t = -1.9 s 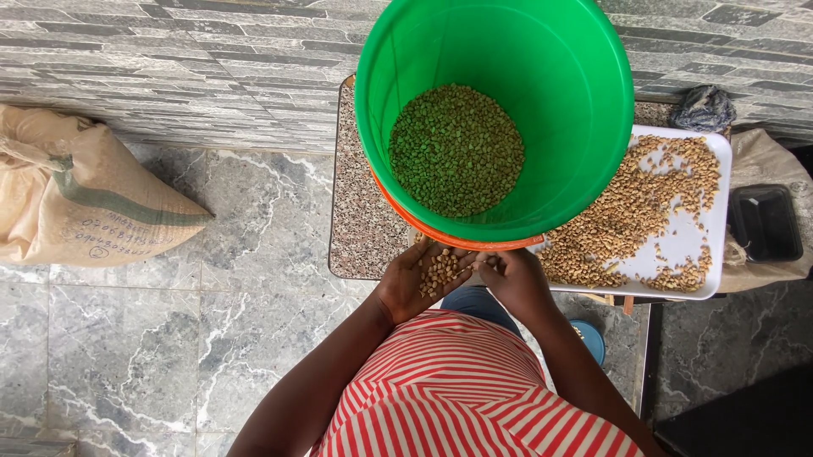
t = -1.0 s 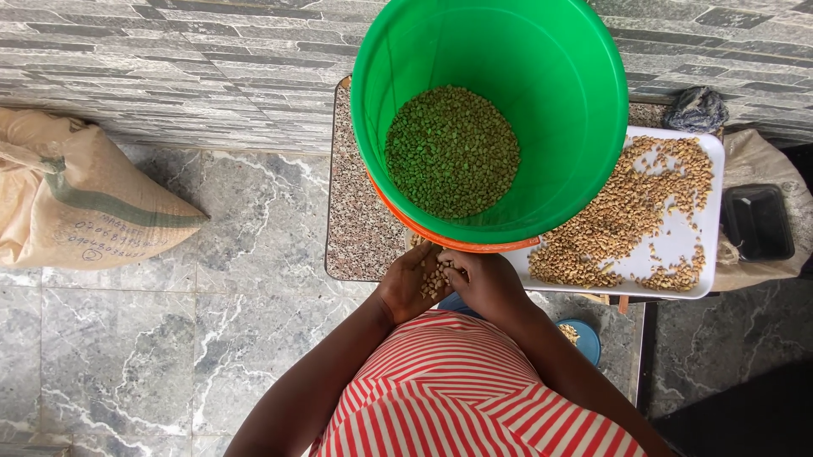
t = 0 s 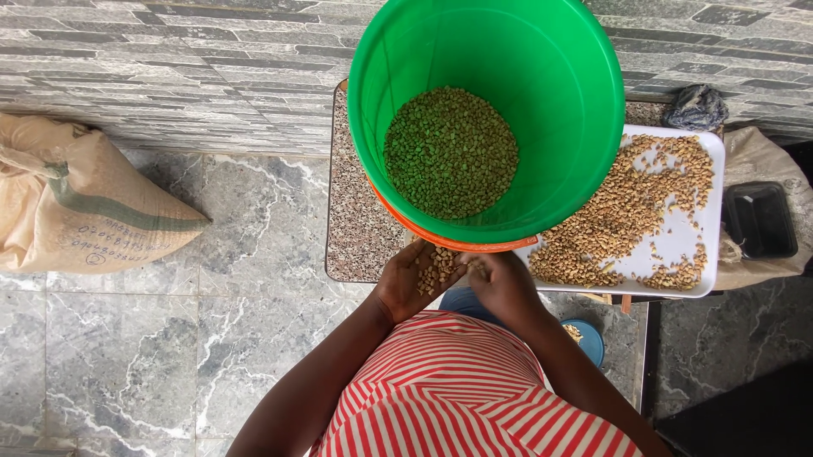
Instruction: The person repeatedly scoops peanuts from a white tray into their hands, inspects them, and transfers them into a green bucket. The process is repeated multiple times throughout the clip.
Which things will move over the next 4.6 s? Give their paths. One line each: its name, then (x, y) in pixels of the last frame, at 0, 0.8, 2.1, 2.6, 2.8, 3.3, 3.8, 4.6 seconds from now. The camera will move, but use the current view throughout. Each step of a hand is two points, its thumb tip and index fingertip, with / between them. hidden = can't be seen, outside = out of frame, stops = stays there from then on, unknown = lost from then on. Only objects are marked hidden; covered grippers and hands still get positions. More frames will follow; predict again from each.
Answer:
left hand: (419, 236)/(452, 232) (424, 237)/(459, 236) (422, 242)/(449, 245) (427, 247)/(457, 244) (430, 247)/(463, 244) (426, 246)/(460, 248) (411, 238)/(435, 242) (416, 241)/(443, 241)
right hand: (469, 271)/(464, 258) (459, 276)/(460, 266) (458, 280)/(454, 256) (437, 300)/(426, 282) (429, 296)/(422, 282) (429, 285)/(431, 280) (477, 267)/(475, 249) (444, 289)/(430, 275)

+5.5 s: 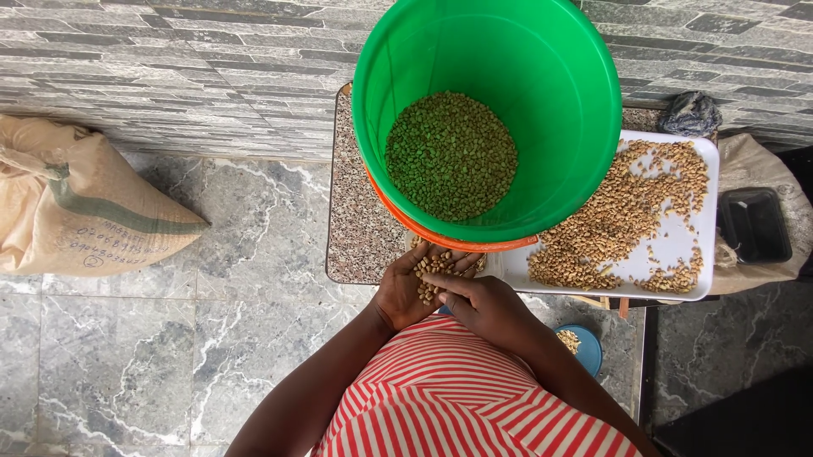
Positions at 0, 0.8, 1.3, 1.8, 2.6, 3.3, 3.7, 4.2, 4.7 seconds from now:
handful of peanuts: (433, 273) (420, 279) (448, 245) hidden hidden hidden hidden hidden hidden
handful of peanuts: hidden hidden hidden hidden hidden hidden hidden (629, 222) (652, 228)
left hand: (422, 238)/(459, 234) (411, 250)/(446, 246) (436, 214)/(471, 213) (530, 214)/(560, 224) (597, 276)/(606, 286) (609, 263)/(617, 269) (582, 262)/(589, 267) (597, 258)/(606, 263) (599, 259)/(610, 268)
right hand: (441, 301)/(423, 274) (431, 313)/(418, 299) (446, 330)/(423, 286) (618, 243)/(654, 239) (614, 201)/(599, 206) (620, 185)/(629, 184) (557, 184)/(567, 181) (642, 197)/(637, 205) (673, 210)/(659, 200)

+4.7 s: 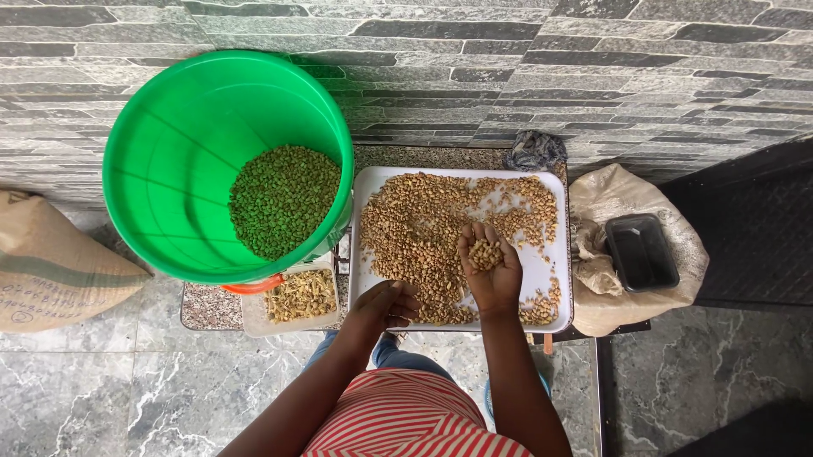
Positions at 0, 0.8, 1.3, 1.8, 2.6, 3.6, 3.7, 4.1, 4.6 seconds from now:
handful of peanuts: (484, 254) (480, 253) (460, 280) (379, 304) (260, 346) (266, 332) (259, 332) (256, 325) (252, 322)
left hand: (396, 288)/(415, 296) (395, 279)/(416, 288) (439, 246)/(474, 232) (372, 270)/(407, 255) (259, 313)/(293, 302) (260, 306)/(282, 295) (252, 307)/(274, 295) (247, 301)/(268, 287) (242, 299)/(261, 289)
right hand: (501, 235)/(487, 226) (491, 236)/(480, 234) (487, 264)/(457, 267) (391, 315)/(380, 297) (268, 356)/(260, 341) (305, 322)/(299, 311) (322, 311)/(317, 308) (317, 290)/(315, 288) (317, 296)/(311, 286)

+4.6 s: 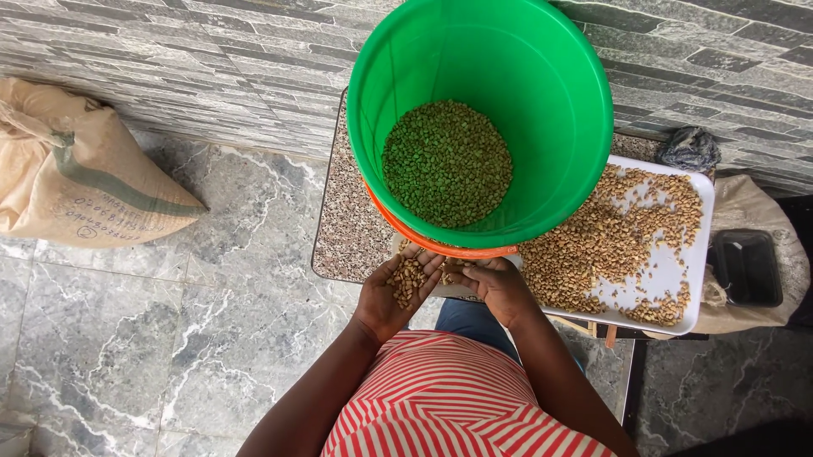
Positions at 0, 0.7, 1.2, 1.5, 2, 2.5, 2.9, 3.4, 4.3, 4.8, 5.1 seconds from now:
handful of peanuts: (406, 279) (406, 278) (425, 281) (428, 283) (431, 280) (430, 278) (430, 279) (423, 272) (415, 270) stops
left hand: (396, 254)/(420, 247) (395, 252)/(418, 245) (417, 254)/(438, 252) (422, 256)/(443, 255) (422, 253)/(444, 251) (420, 254)/(442, 251) (422, 255)/(441, 253) (408, 249)/(427, 247) (401, 248)/(421, 242) stops
right hand: (467, 263)/(457, 251) (469, 261)/(464, 250) (432, 290)/(427, 273) (437, 289)/(434, 278) (451, 280)/(448, 270) (446, 284)/(443, 269) (444, 284)/(447, 276) (469, 263)/(459, 259) (468, 257)/(459, 245) (473, 251)/(461, 246) (466, 256)/(459, 245)

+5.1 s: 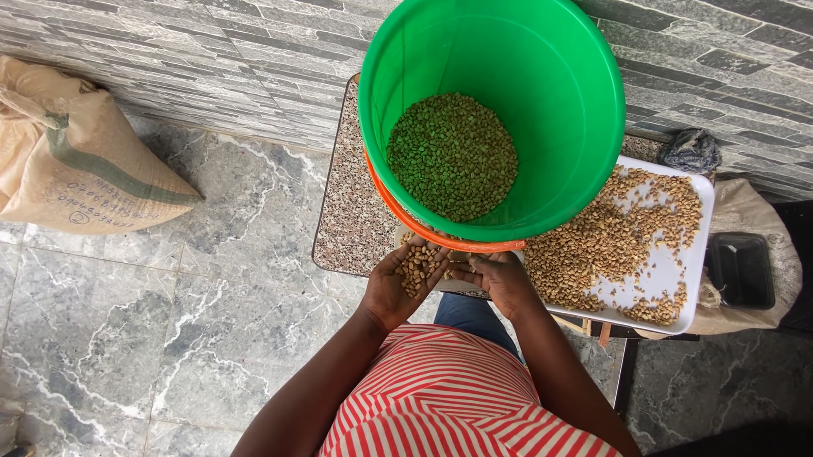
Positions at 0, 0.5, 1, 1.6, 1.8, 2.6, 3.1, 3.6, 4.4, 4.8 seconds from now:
handful of peanuts: (418, 265) (417, 267) (418, 267) (417, 265) (417, 266) (431, 277) (444, 274) (438, 279) (425, 267) (424, 267)
left hand: (404, 243)/(426, 238) (405, 243)/(425, 238) (405, 243)/(424, 240) (404, 242)/(424, 238) (404, 243)/(424, 239) (425, 249)/(444, 250) (431, 250)/(456, 248) (435, 251)/(458, 249) (412, 245)/(430, 242) (411, 244)/(432, 239)
right hand: (469, 253)/(461, 242) (470, 254)/(459, 247) (480, 244)/(464, 239) (487, 247)/(479, 237) (490, 251)/(479, 237) (583, 210)/(675, 134) (457, 285)/(464, 244) (450, 277)/(453, 264) (486, 248)/(487, 272) (478, 259)/(467, 254)

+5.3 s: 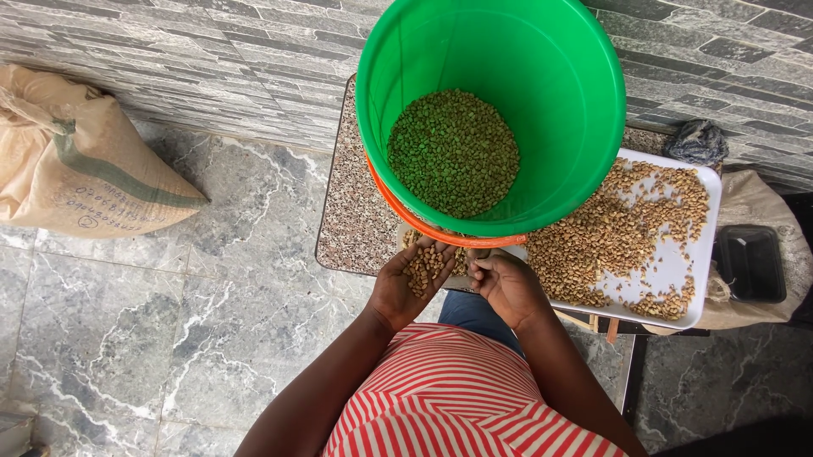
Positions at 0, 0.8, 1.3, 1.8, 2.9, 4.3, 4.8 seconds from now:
handful of peanuts: (426, 267) (424, 265) (440, 286) (442, 286) (438, 280) hidden (478, 190)
left hand: (413, 242)/(432, 237) (411, 243)/(432, 235) (431, 254)/(468, 246) (432, 257)/(465, 248) (433, 252)/(456, 249) (371, 209)/(386, 258) (403, 154)/(474, 125)
right hand: (482, 259)/(476, 254) (478, 260)/(470, 239) (613, 222)/(613, 215) (457, 297)/(454, 274) (448, 287)/(447, 274) (531, 241)/(501, 261) (525, 167)/(488, 151)

